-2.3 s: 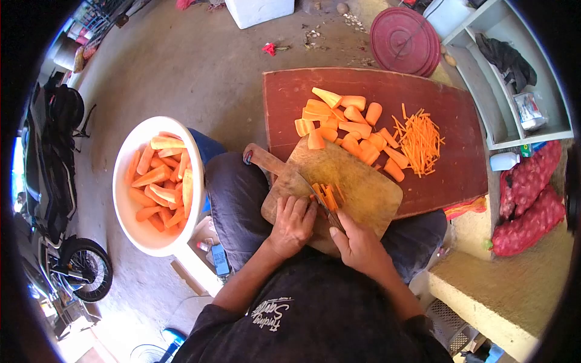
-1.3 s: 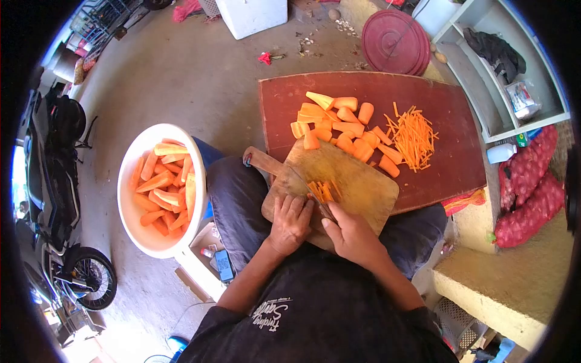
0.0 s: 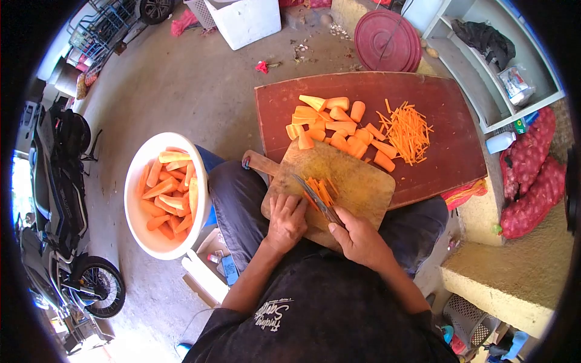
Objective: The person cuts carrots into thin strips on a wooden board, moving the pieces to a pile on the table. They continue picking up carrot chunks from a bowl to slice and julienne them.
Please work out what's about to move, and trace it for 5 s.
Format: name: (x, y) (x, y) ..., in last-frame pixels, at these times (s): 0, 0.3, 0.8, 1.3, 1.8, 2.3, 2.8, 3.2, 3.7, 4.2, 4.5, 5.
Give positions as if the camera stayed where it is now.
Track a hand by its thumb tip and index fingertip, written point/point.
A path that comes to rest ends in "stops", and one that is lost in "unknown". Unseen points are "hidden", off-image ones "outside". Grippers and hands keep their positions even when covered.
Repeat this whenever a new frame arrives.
cleaver knife with wooden handle: (316, 199) (319, 201) (319, 201) (333, 199) (345, 193) (341, 192) (339, 192) (345, 208) (331, 221) (374, 199) (348, 201) (353, 210)
bunch of thin carrot strips: (320, 192) (318, 192) (319, 192) (315, 195) (316, 188) (317, 187) (317, 186) (322, 195) (324, 191) (320, 194) (325, 191) (346, 182)
left hand: (301, 216)/(306, 199) (302, 218)/(306, 199) (303, 218)/(307, 200) (302, 208)/(306, 197) (325, 209)/(328, 197) (322, 202)/(326, 194) (327, 211)/(334, 200) (307, 198)/(306, 188) (316, 198)/(319, 177) (319, 196)/(302, 169) (338, 201)/(314, 167) (357, 178)/(343, 152)
right hand: (332, 226)/(330, 211) (333, 227)/(333, 211) (333, 228)/(334, 212) (352, 219)/(345, 216) (365, 200)/(356, 207) (355, 201)/(347, 206) (352, 206)/(344, 207) (345, 226)/(347, 203) (345, 246)/(339, 227) (392, 212)/(384, 207) (364, 210)/(359, 211) (362, 197)/(354, 203)

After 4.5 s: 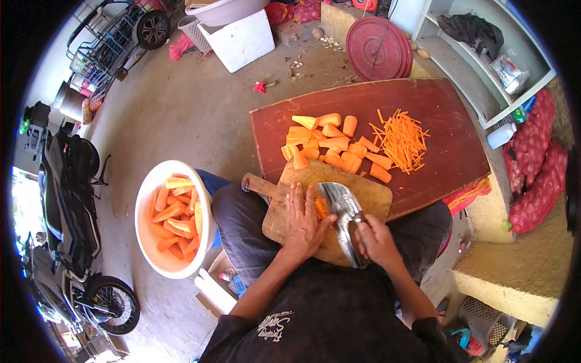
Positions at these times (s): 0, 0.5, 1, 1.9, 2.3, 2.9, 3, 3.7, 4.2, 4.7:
cleaver knife with wooden handle: (344, 216) (349, 224) (435, 166) (418, 189) (358, 220) stops
bunch of thin carrot strips: (320, 208) (340, 198) (421, 143) hidden hidden hidden hidden hidden hidden hidden
single thin carrot strip: hidden hidden hidden (319, 218) (319, 218) (319, 216) (321, 219) (375, 147) hidden hidden
left hand: (334, 217)/(309, 186) (351, 193)/(336, 168) (421, 133)/(414, 114) (373, 136)/(382, 126) (303, 209)/(305, 198) (302, 218)/(309, 206) (302, 223)/(310, 211) (376, 150)/(376, 140) (291, 142)/(285, 131) (290, 137)/(295, 126)
right hand: (360, 223)/(356, 225) (357, 211)/(350, 217) (444, 173)/(437, 171) (427, 201)/(421, 195) (379, 230)/(374, 236) (380, 230)/(372, 231) (377, 233)/(370, 231) (378, 232)/(372, 234) (375, 236)/(369, 232) (374, 234)/(369, 234)

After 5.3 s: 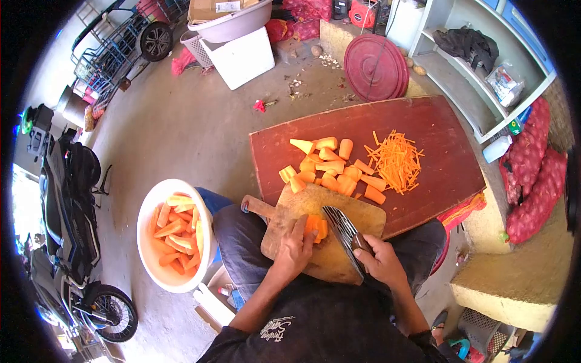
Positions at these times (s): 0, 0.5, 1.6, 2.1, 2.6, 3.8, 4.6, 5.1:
cleaver knife with wooden handle: (345, 233) (335, 234) (334, 239) (334, 242) (333, 247) (315, 228) (316, 232) (320, 244)
left hand: (313, 231)/(306, 215) (318, 250)/(311, 225) (317, 249)/(315, 229) (317, 246)/(315, 231) (309, 247)/(320, 233) (310, 246)/(316, 233) stops
right hand: (357, 251)/(356, 244) (344, 255)/(345, 247) (347, 261)/(350, 245) (343, 262)/(346, 245) (340, 270)/(344, 252) (324, 253)/(327, 239) (326, 257)/(329, 240) (329, 267)/(332, 252)

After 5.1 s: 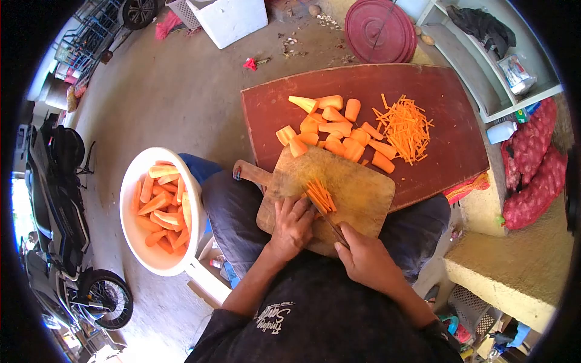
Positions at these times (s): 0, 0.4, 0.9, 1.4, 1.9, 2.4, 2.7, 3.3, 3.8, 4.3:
cleaver knife with wooden handle: (327, 218) (320, 208) (312, 201) (316, 206) (317, 205) (320, 207) (324, 219) (320, 211) (315, 206) (318, 213)
right hand: (338, 245)/(340, 227) (330, 238)/(335, 219) (323, 232)/(327, 213) (328, 233)/(332, 216) (328, 233)/(333, 218) (334, 237)/(337, 220) (336, 247)/(339, 230) (333, 239)/(336, 222) (329, 236)/(332, 219) (330, 241)/(335, 222)

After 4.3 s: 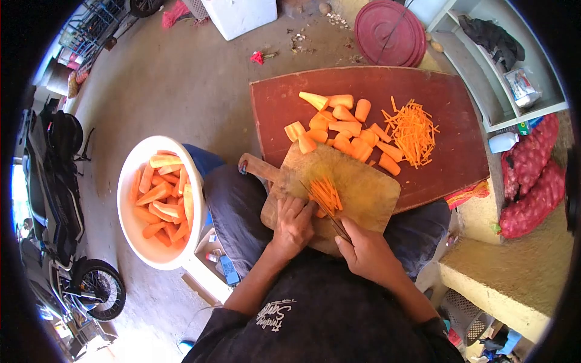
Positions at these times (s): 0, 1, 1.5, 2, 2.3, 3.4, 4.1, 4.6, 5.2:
cleaver knife with wooden handle: (326, 211) (316, 201) (328, 216) (325, 206) (325, 215) stops
right hand: (337, 240)/(342, 222) (328, 231)/(332, 213) (340, 245)/(342, 228) (336, 238)/(340, 221) (335, 246)/(339, 230) (336, 243)/(339, 227) stops

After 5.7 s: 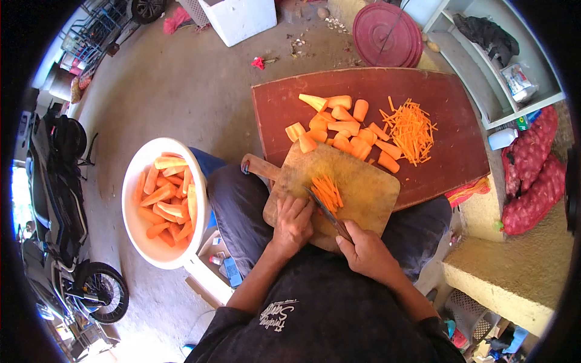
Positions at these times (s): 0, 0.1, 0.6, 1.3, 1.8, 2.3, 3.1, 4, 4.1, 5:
cleaver knife with wooden handle: (328, 213) (331, 214) (362, 203) (346, 211) (435, 165) (446, 154) (364, 209) (363, 209) (361, 208) (353, 191)
sliced carrot chunk: (326, 194) (326, 193) (327, 193) (332, 194) (430, 142) hidden hidden hidden hidden hidden
thick carrot chunk: (319, 123) (319, 123) (319, 123) (319, 123) (319, 123) (319, 123) (315, 123) (320, 190) stops
left hand: (305, 217)/(314, 202) (305, 215)/(313, 202) (316, 211)/(314, 187) (316, 206)/(327, 181) (412, 145)/(434, 126) (408, 151)/(424, 133) (321, 134)/(314, 113) (322, 191)/(318, 170) (322, 199)/(317, 175) (323, 202)/(309, 178)
right hand: (338, 240)/(341, 225) (340, 240)/(342, 224) (381, 211)/(370, 212) (362, 209)/(349, 203) (442, 163)/(436, 156) (449, 166)/(452, 153) (378, 228)/(372, 213) (375, 229)/(373, 213) (375, 229)/(374, 212) (364, 211)/(364, 195)

